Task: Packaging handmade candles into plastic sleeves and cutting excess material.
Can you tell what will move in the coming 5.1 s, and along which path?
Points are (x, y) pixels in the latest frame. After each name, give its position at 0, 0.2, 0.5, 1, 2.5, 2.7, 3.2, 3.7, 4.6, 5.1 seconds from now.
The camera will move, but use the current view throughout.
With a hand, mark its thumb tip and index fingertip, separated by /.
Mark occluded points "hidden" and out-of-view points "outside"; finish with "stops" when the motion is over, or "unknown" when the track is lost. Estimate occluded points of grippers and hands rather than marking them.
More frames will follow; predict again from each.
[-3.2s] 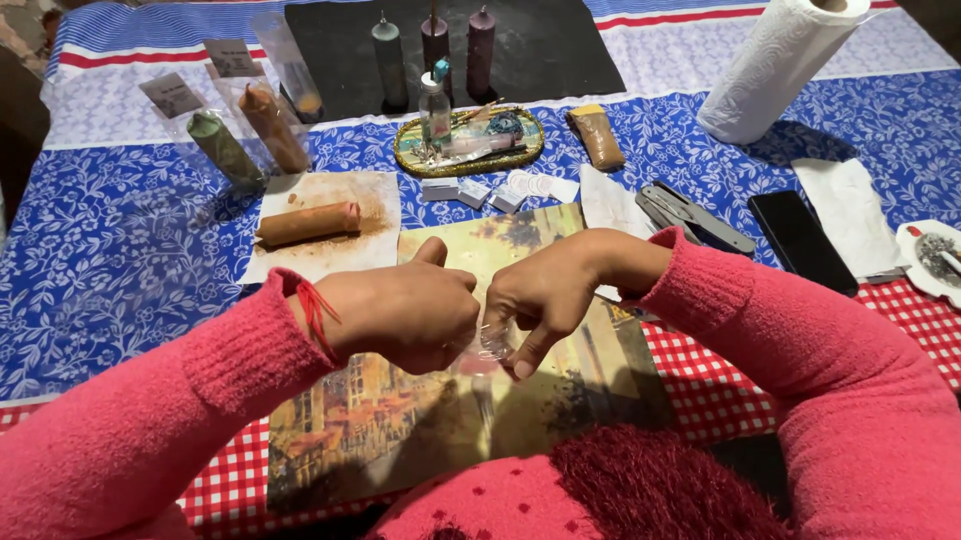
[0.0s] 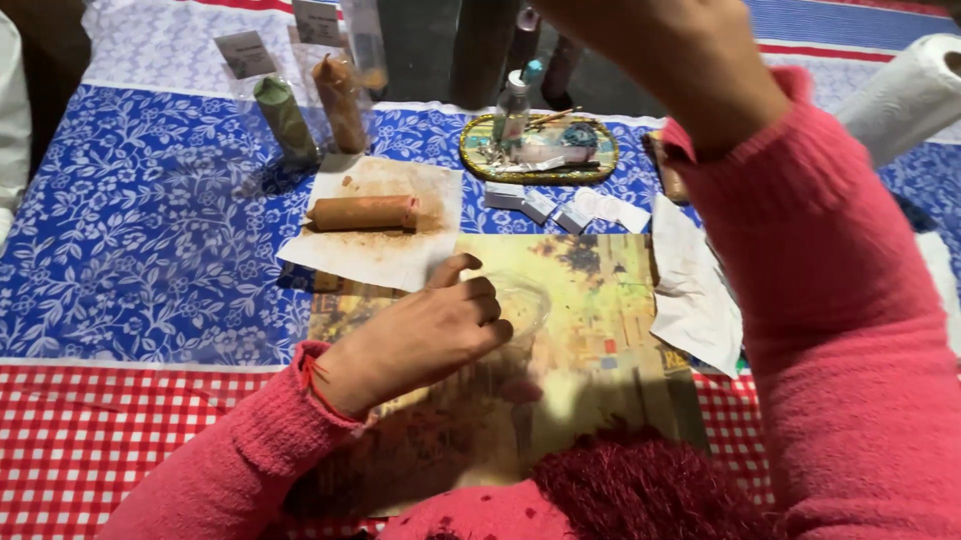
grey-green pillar candle: hidden (554, 151) (636, 284) (595, 308) (587, 316) (577, 315) (571, 320) (560, 322) (535, 321) (520, 327)
clear plastic sleeve: (518, 312) (527, 323) (528, 328) (527, 356) (528, 362) (530, 365) (527, 361) (527, 362) (518, 353) (511, 356)
left hand: (472, 334)/(488, 337) (484, 341)/(491, 341) (487, 348)/(484, 351) (481, 347)/(488, 342) (486, 367)/(488, 362) (488, 364)/(488, 360) (486, 355)/(488, 355) (486, 361)/(489, 355) (478, 333)/(498, 325) (472, 332)/(487, 321)

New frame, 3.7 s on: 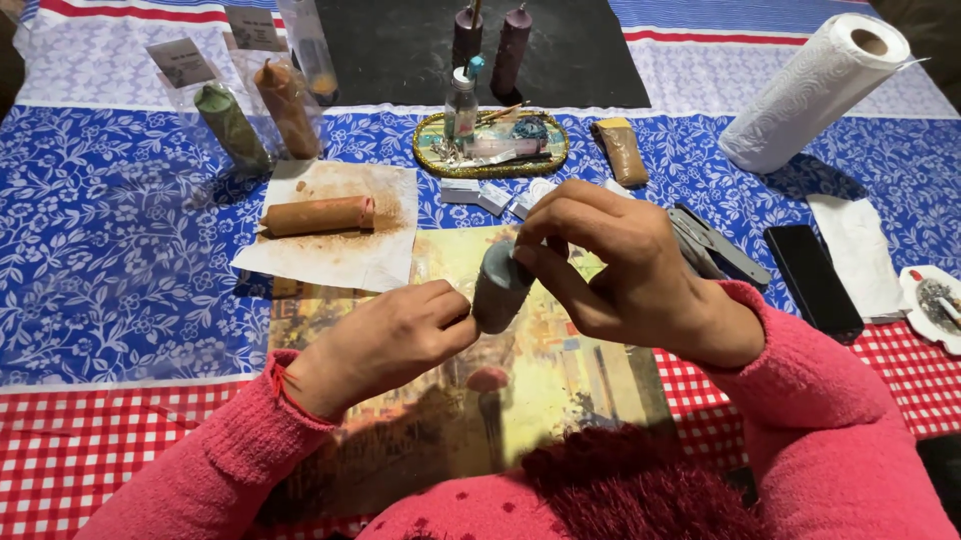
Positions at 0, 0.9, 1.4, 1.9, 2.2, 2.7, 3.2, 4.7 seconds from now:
grey-green pillar candle: (500, 287) (483, 292) (473, 302) (466, 315) (468, 321) (507, 305) (506, 314) (500, 330)
clear plastic sleeve: (486, 339) (477, 331) (470, 334) (465, 340) (468, 343) (504, 328) (506, 321) (503, 328)
left hand: (446, 341)/(448, 334) (437, 315)/(455, 304) (431, 314)/(444, 302) (431, 321)/(448, 299) (431, 317)/(445, 293) (471, 310)/(478, 271) (497, 271)/(491, 266) (479, 283)/(474, 276)
right hand: (529, 257)/(527, 245) (506, 275)/(508, 260) (477, 287)/(484, 276) (474, 290)/(465, 279) (486, 297)/(485, 285) (517, 284)/(519, 273) (510, 295)/(520, 280) (549, 322)/(551, 303)

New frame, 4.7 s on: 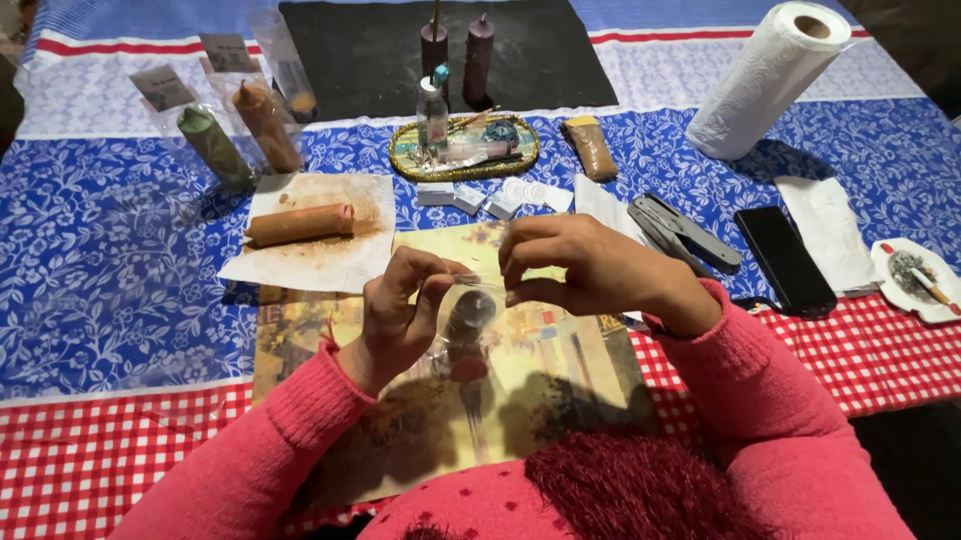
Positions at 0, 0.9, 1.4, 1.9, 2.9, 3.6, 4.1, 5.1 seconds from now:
grey-green pillar candle: (468, 320) (481, 316) (486, 321) (485, 316) (490, 313) stops
clear plastic sleeve: (471, 318) (483, 310) (490, 314) (489, 303) (491, 300) (497, 296) (499, 292) (502, 286)
left hand: (447, 276)/(442, 270) (460, 278)/(453, 268) (452, 285)/(457, 270) (443, 271)/(448, 261) (453, 268)/(452, 263) (472, 281)/(459, 262) (472, 267)/(459, 251) (476, 289)/(476, 280)
right hand: (514, 308)/(514, 290) (527, 298)/(541, 277) (537, 298)/(549, 281) (534, 279)/(525, 258) (535, 265)/(538, 256) (538, 250)/(530, 243) (528, 281)/(532, 279) (530, 242)/(522, 234)

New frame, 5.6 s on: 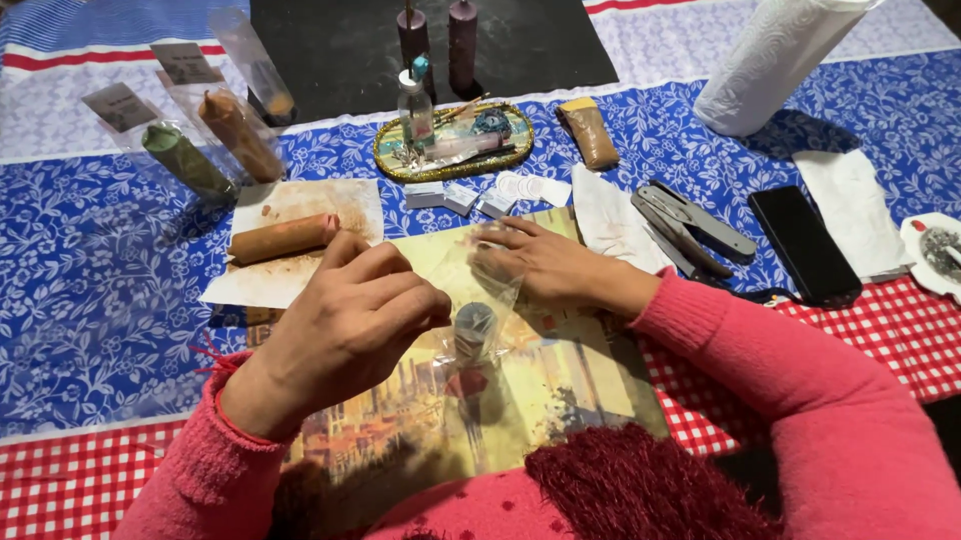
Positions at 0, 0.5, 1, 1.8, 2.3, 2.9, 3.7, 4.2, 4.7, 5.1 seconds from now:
grey-green pillar candle: (471, 332) (472, 331) (469, 335) (463, 346) stops
clear plastic sleeve: (479, 310) (479, 315) (473, 318) (474, 327) (467, 334) (467, 333) (475, 323) (471, 326) stops
right hand: (515, 278)/(470, 252) (528, 295)/(490, 267) (515, 306)/(511, 278) (526, 276)/(516, 261) (478, 264)/(498, 248) (465, 278)/(472, 247) (521, 309)/(531, 305) (521, 285)/(516, 277) (491, 282)/(477, 270) (480, 272)/(466, 247)

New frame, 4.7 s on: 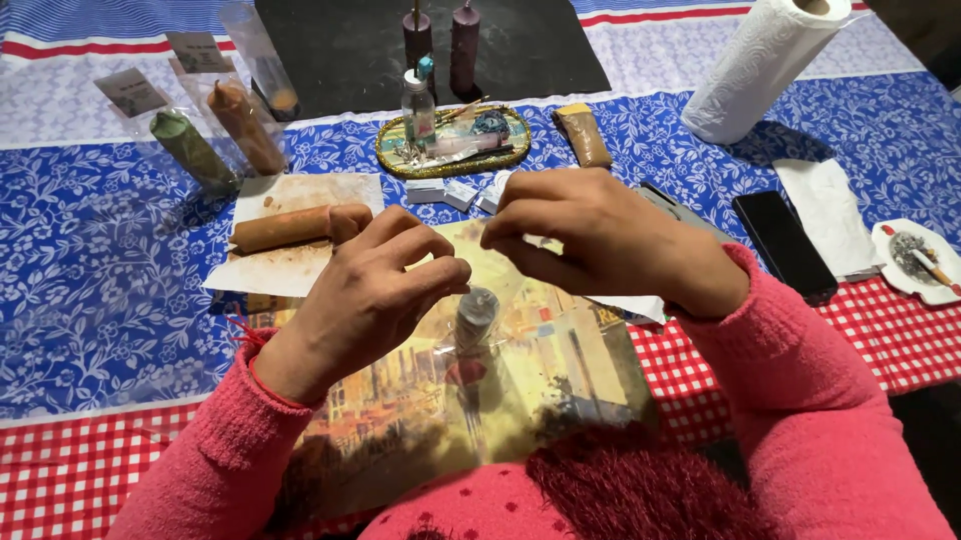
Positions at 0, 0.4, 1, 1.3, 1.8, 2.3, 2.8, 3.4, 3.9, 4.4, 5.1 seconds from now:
left hand: (462, 291)/(456, 278) (461, 291)/(455, 277) (463, 270)/(450, 218) (459, 265)/(448, 238) (456, 275)/(458, 254) (453, 276)/(430, 235) (447, 272)/(434, 225) (446, 272)/(446, 248) (452, 273)/(439, 268) (462, 279)/(456, 271) (445, 269)/(435, 249)
right hand: (506, 254)/(493, 242) (497, 243)/(485, 218) (511, 276)/(514, 265) (527, 267)/(540, 250) (516, 282)/(518, 263) (521, 281)/(517, 257) (524, 279)/(542, 249) (524, 276)/(523, 242) (522, 271)/(523, 261) (526, 277)/(530, 253) (511, 286)/(508, 261)

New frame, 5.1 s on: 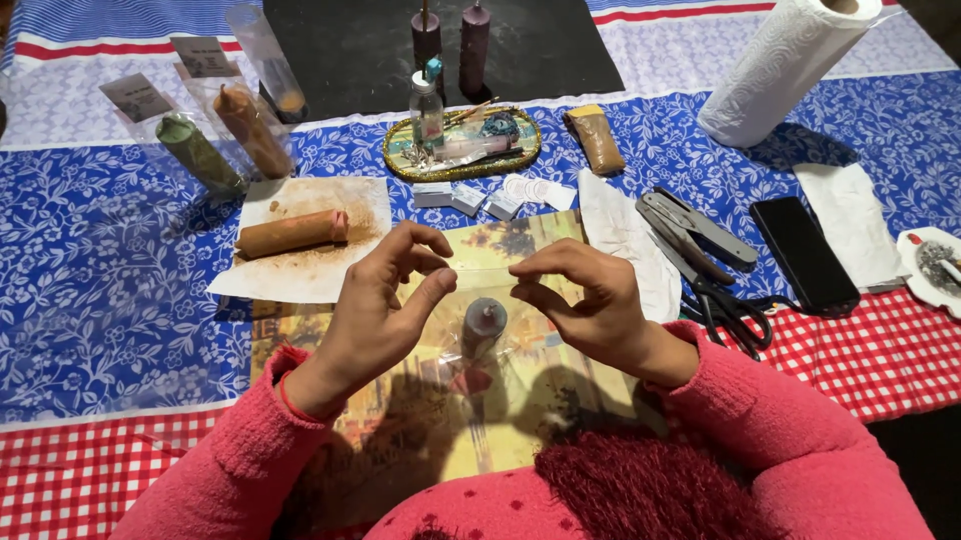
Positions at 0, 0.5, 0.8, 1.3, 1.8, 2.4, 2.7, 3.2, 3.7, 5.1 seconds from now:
clear plastic sleeve: (482, 320) (485, 324) (490, 329) (489, 335) stops
left hand: (451, 277)/(441, 256) (479, 305)/(462, 283) (492, 304)/(481, 296) (498, 301)/(492, 298) (504, 302)/(498, 298) (502, 300)/(495, 288) (463, 308)/(466, 300) (473, 301)/(485, 282) (480, 298)/(485, 283) (490, 305)/(492, 293)
right hand: (518, 295)/(515, 270) (521, 284)/(523, 273) (516, 289)/(522, 281) (542, 289)/(523, 282) (520, 309)/(526, 293) (517, 300)/(525, 282) (527, 304)/(501, 281) (540, 309)/(494, 313) (506, 308)/(505, 297) (513, 303)/(511, 273)

